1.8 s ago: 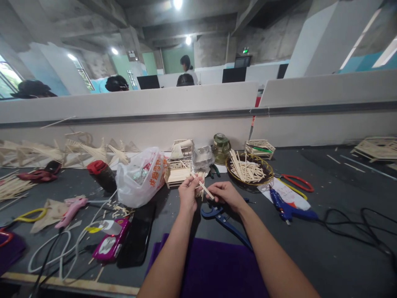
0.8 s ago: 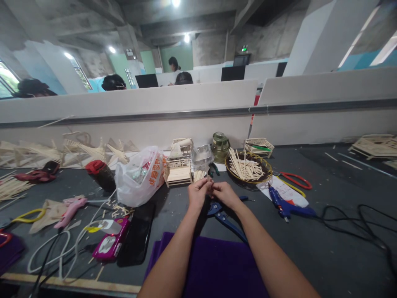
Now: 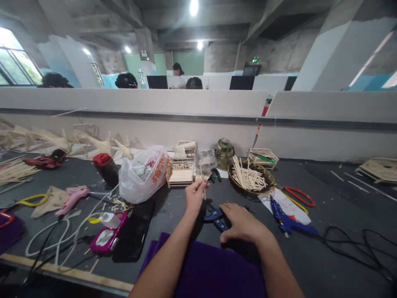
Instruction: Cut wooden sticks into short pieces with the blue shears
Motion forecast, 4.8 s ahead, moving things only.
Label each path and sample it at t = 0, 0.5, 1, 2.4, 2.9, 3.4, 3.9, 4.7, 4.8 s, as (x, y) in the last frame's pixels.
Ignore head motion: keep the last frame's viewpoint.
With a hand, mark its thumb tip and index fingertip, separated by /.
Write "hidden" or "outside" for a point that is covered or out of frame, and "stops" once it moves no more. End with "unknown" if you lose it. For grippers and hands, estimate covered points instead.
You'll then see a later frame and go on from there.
blue shears: (218, 219) (235, 191) (220, 193) (216, 194) (215, 192) (213, 204) (215, 219) stops
thin wooden stick: (203, 182) (201, 182) (210, 181) (213, 183) (214, 181) (210, 186) (205, 191) stops
left hand: (206, 183)/(208, 182) (202, 184)/(205, 186) (203, 194)/(210, 194) (203, 194)/(206, 195) (202, 196)/(207, 193) (193, 184)/(194, 181) (193, 182)/(195, 177) (196, 184)/(198, 183) (196, 185)/(196, 182)
right hand: (223, 237)/(219, 207) (235, 202)/(233, 185) (223, 204)/(221, 188) (219, 202)/(219, 199) (219, 202)/(222, 199) (215, 211)/(220, 205) (225, 186)/(222, 185) (228, 177)/(226, 179) (216, 183)/(216, 186)

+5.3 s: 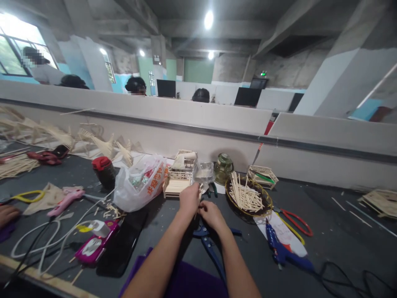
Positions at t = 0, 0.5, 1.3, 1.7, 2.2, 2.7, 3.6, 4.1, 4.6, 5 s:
long thin wooden stick: hidden hidden hidden hidden hidden hidden (213, 207) (212, 199) (208, 204) (209, 203)
bunch of short wooden sticks: (202, 191) (198, 202) stops
left hand: (198, 193)/(199, 191) (191, 206)/(194, 203) (187, 206)/(189, 201) (188, 205)/(189, 203) (186, 205)/(187, 207) (194, 202)/(196, 201) (213, 209)/(215, 209) (215, 206)/(217, 206) (212, 209)/(215, 208) (212, 209)/(214, 209)
right hand: (201, 211)/(198, 210) (200, 210)/(198, 203) (200, 209)/(197, 206) (221, 196)/(217, 193) (244, 202)/(243, 202) (250, 199)/(248, 201) (222, 191)/(221, 193) (211, 196)/(209, 197) (209, 203)/(208, 203) (208, 203)/(208, 203)

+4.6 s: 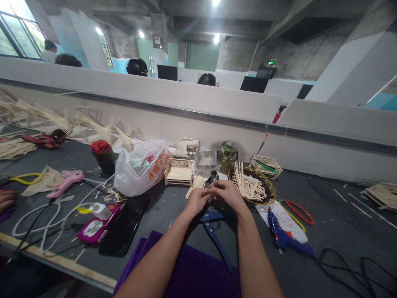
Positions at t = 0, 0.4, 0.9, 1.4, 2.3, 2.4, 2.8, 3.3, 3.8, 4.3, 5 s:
blue shears: (210, 226) (210, 226) (210, 226) (210, 226) (210, 226) (210, 226) (210, 226) (210, 226) (210, 226) (209, 229) (238, 183)
long thin wooden stick: (210, 190) (211, 190) (217, 184) (217, 184) (206, 195) (201, 198) (194, 198) (200, 189) (204, 189) (191, 181) (219, 173)
left hand: (214, 196)/(217, 195) (214, 196)/(216, 196) (219, 197)/(218, 196) (218, 196)/(216, 197) (203, 183)/(205, 182) (202, 181)/(204, 179) (200, 179)/(202, 177) (204, 184)/(206, 183) (207, 189)/(209, 187) (197, 182)/(198, 183) (227, 175)/(230, 177)
right hand: (212, 190)/(210, 189) (211, 189)/(210, 189) (214, 187)/(214, 187) (214, 187)/(213, 187) (204, 197)/(204, 197) (198, 200)/(199, 201) (215, 239)/(216, 208) (233, 201)/(236, 188) (217, 230)/(220, 208) (219, 243)/(224, 232) (235, 198)/(239, 180)

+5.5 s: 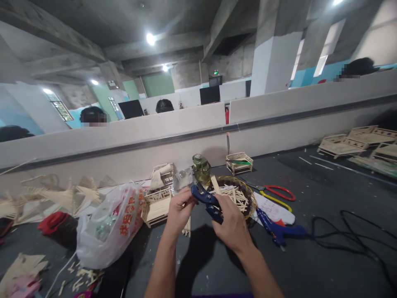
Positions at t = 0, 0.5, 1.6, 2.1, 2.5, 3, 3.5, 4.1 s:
blue shears: (210, 204) (208, 213) (213, 212) (219, 206) (220, 216) (215, 218) (214, 216) (213, 213)
long thin wooden stick: (189, 202) (196, 204) (199, 200) (205, 206) (286, 274) (295, 290) (233, 190) (194, 204)
left hand: (198, 198)/(203, 202) (199, 204)/(204, 210) (202, 202)/(205, 199) (212, 205)/(211, 206) outside outside (240, 192)/(236, 192) (203, 202)/(203, 203)
right hand: (219, 217)/(212, 197) (207, 223)/(207, 216) (210, 222)/(209, 219) (208, 216)/(208, 211) (205, 218)/(204, 213) (201, 223)/(200, 216) unknown

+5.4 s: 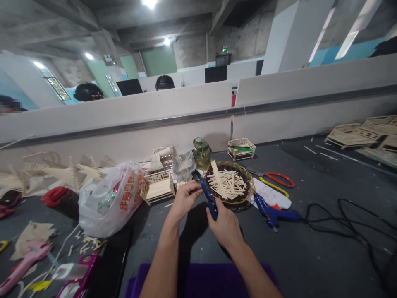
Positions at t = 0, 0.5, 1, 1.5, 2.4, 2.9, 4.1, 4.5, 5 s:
left hand: (203, 190)/(204, 195) (208, 186)/(211, 188) (204, 187)/(206, 186) (204, 190)/(204, 192) (203, 190)/(202, 195) (207, 188)/(207, 192) (205, 187)/(206, 184) (203, 190)/(204, 191) (206, 191)/(208, 192)
right hand: (211, 209)/(212, 205) (213, 205)/(213, 206) (211, 206)/(212, 204) (212, 210)/(215, 199) (212, 212)/(214, 202) (214, 207)/(215, 206) (211, 206)/(212, 203) (212, 210)/(215, 195) (213, 209)/(214, 201)

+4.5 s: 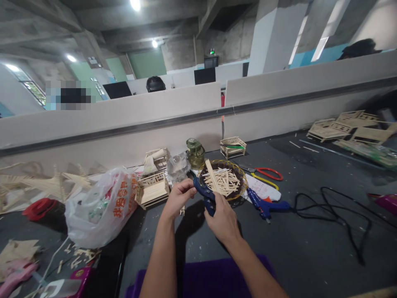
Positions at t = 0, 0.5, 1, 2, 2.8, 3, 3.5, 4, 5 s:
blue shears: (207, 197) (208, 198) (210, 193) (207, 197) (208, 198) (209, 197) (210, 194) (219, 198) (219, 194)
long thin wooden stick: (189, 191) (190, 191) (195, 186) (188, 190) (190, 191) (193, 190) (196, 187) (195, 189) (191, 197)
left hand: (199, 189)/(200, 190) (201, 190)/(203, 191) (204, 185)/(205, 188) (199, 188)/(201, 188) (202, 191)/(204, 191) (204, 189)/(205, 191) (206, 187)/(206, 188) (202, 186)/(203, 183) (197, 185)/(197, 179)
right hand: (209, 209)/(211, 194) (209, 208)/(210, 200) (210, 202)/(210, 201) (210, 208)/(211, 193) (210, 208)/(211, 198) (211, 207)/(211, 201) (210, 203)/(210, 203) (213, 199)/(209, 199) (218, 198)/(207, 195)

